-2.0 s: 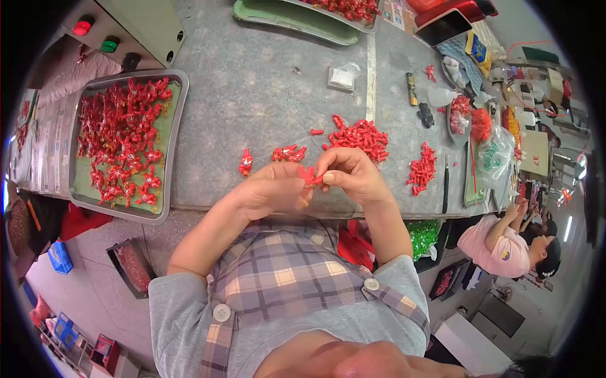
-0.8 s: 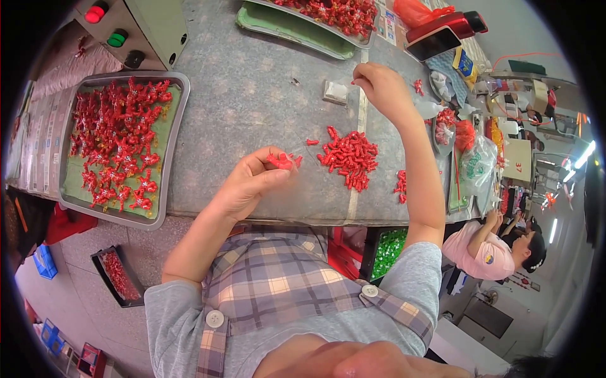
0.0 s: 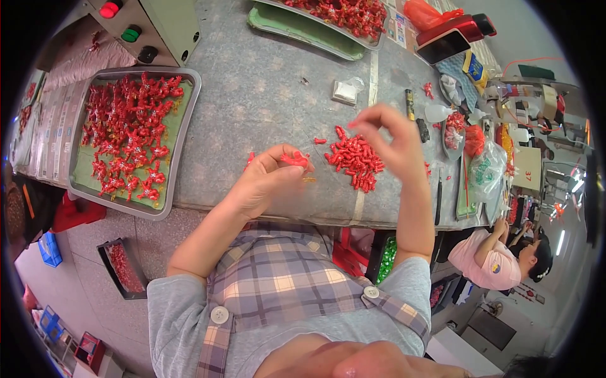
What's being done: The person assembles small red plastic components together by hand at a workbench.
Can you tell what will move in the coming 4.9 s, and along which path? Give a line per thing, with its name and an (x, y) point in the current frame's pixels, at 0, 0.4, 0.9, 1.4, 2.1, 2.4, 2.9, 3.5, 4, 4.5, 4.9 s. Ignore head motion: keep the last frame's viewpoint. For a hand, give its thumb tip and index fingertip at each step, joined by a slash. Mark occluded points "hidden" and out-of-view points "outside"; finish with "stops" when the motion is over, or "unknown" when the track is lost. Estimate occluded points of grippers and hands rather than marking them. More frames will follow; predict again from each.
red toy figure body: (299, 162) (309, 172) (317, 185) (317, 199) (316, 204) (316, 205) (316, 206) (317, 207) (316, 210) stops
small red toy limb: (352, 125) (324, 171) (329, 187) (327, 201) (326, 204) (326, 206) (324, 202) (324, 203) (325, 212) stops
left hand: (297, 166)/(301, 157) (307, 179)/(307, 166) (312, 193)/(315, 179) (312, 208)/(315, 196) (313, 220)/(313, 203) (314, 219)/(314, 204) (313, 207)/(314, 200) (313, 203)/(316, 202) (312, 225)/(313, 211) stops
right hand: (360, 127)/(358, 123) (328, 173)/(330, 164) (332, 189)/(337, 181) (333, 204)/(336, 197) (331, 207)/(332, 199) (329, 208)/(333, 201) (330, 203)/(331, 198) (330, 205)/(332, 200) (326, 215)/(331, 209) stops

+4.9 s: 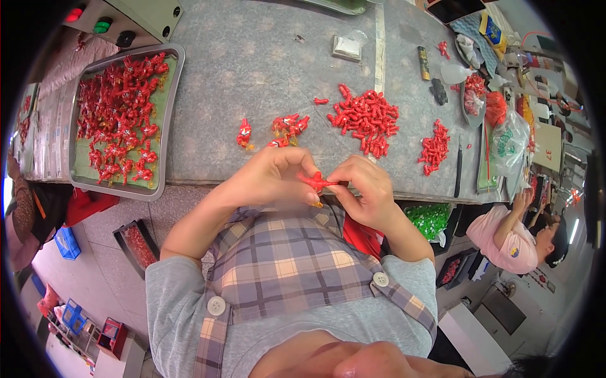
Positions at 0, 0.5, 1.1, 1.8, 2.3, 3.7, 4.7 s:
red toy figure body: (317, 182) (317, 182) (315, 182) (319, 172) (158, 108) hidden hidden
small red toy limb: (329, 184) (328, 185) (323, 183) (332, 180) (169, 92) hidden hidden
translucent white glue bottle: (454, 74) (454, 74) (454, 74) (454, 74) (454, 74) (451, 68) (429, 59)
left hand: (314, 199)/(315, 182) (315, 201)/(315, 184) (313, 193)/(315, 177) (308, 176)/(312, 166) (166, 108)/(152, 103) (292, 149)/(285, 112) (299, 136)/(298, 105)
right hand: (330, 186)/(335, 180) (330, 187)/(335, 181) (334, 186)/(336, 180) (324, 189)/(337, 169) (352, 162)/(357, 151) (450, 63)/(455, 71) (419, 57)/(432, 63)

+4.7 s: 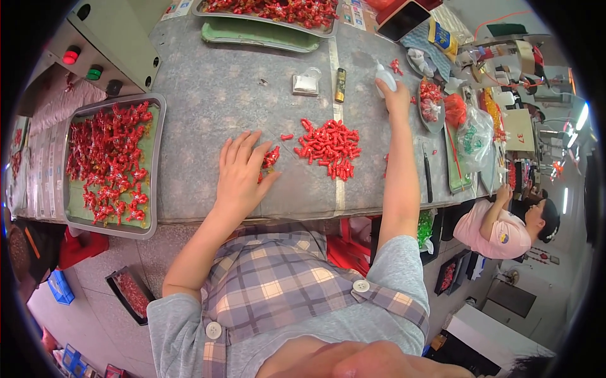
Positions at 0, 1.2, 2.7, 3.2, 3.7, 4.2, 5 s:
red toy figure body: (272, 157) (272, 157) (272, 157) (272, 157) (272, 157) (277, 152) (280, 174)
small red toy limb: hidden hidden hidden hidden hidden (326, 127) (298, 178)
translucent white glue bottle: (384, 79) (349, 73) (402, 81) stops
black and yellow lighter: (340, 85) (340, 85) (451, 115) hidden hidden hidden hidden
right hand: (375, 80)/(388, 82) (351, 81)/(351, 64) (446, 118)/(451, 113) (404, 115)/(403, 117) (310, 121)/(314, 119) (329, 130)/(326, 121) (293, 189)/(299, 174)

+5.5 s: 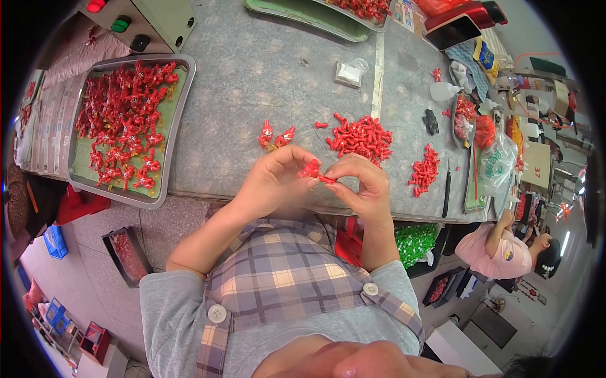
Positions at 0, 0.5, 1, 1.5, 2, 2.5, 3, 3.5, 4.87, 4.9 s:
red toy figure body: (312, 170) (304, 158) (297, 153) (297, 152) (299, 151) (316, 168) (317, 174) (320, 180) (322, 193) (322, 194)
small red toy limb: (327, 180) (375, 72) (366, 64) (366, 65) (373, 65) (333, 169) (331, 176) (333, 183) (330, 197) (330, 198)
left hand: (314, 183)/(316, 164) (309, 171)/(309, 155) (301, 164)/(304, 148) (299, 164)/(303, 147) (300, 158)/(306, 144) (311, 171)/(318, 161) (316, 183)/(319, 167) (315, 192)/(321, 173) (316, 199)/(322, 187) (316, 199)/(322, 188)
right hand: (327, 185)/(330, 175) (381, 70)/(384, 68) (369, 61)/(374, 58) (369, 63)/(373, 60) (378, 68)/(382, 65) (334, 172)/(339, 166) (333, 178)/(338, 169) (336, 186)/(340, 177) (340, 200)/(338, 192) (340, 200)/(338, 193)

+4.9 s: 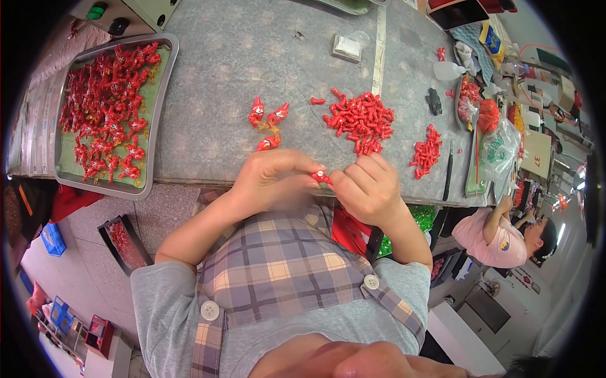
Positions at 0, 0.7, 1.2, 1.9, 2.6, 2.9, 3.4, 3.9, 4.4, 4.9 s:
red toy figure body: (319, 176) (317, 175) (315, 172) (315, 178) (317, 189) (317, 188) (318, 188) (318, 186) (319, 184) (318, 177)
small red toy limb: (328, 180) (327, 180) (323, 174) (324, 182) (324, 193) (325, 193) (325, 193) (326, 192) (327, 189) (332, 180)
left hand: (312, 181)/(319, 169) (315, 179)/(318, 176) (314, 172)/(315, 173) (312, 180)/(315, 177) (311, 199)/(317, 186) (312, 199)/(318, 185) (313, 198)/(318, 186) (314, 194)/(318, 187) (315, 193)/(319, 187) (316, 192)/(319, 168)
right hand: (339, 183)/(337, 175) (330, 183)/(334, 180) (327, 177)/(329, 174) (325, 185)/(331, 184) (330, 193)/(330, 189) (330, 193)/(331, 189) (331, 193)/(330, 188) (331, 194)/(331, 187) (332, 193)/(332, 185) (333, 184)/(338, 179)

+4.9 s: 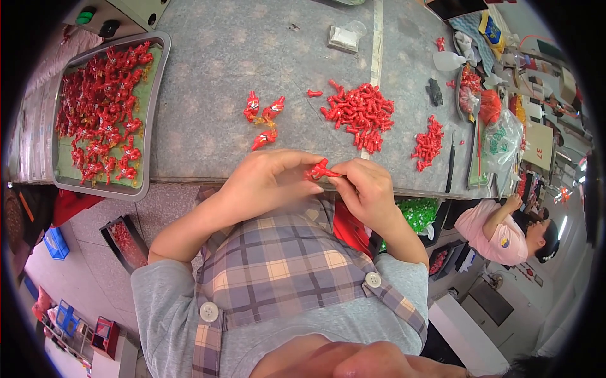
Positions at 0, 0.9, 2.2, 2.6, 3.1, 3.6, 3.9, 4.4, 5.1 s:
red toy figure body: (317, 171) (315, 163) (332, 138) (316, 138) (298, 114) (293, 114) (292, 114) (292, 113) (299, 119)
small red toy limb: (331, 174) (306, 152) (321, 127) (302, 131) (283, 110) (277, 109) (276, 108) (276, 108) (281, 115)
small red toy limb: hidden hidden (348, 161) (332, 160) (328, 115) (368, 29) (367, 28) (376, 36) (332, 117)
left hand: (315, 187)/(318, 162) (313, 175)/(326, 173) (340, 152)/(336, 141) (325, 150)/(319, 136) (307, 123)/(305, 112) (298, 123)/(300, 108) (297, 123)/(299, 107) (294, 121)/(300, 106) (299, 128)/(300, 111)
right hand: (332, 178)/(337, 173) (336, 157)/(332, 149) (358, 181)/(359, 170) (339, 168)/(345, 156) (340, 124)/(338, 113) (372, 33)/(373, 27) (369, 33)/(372, 30) (380, 43)/(382, 37) (340, 122)/(338, 109)

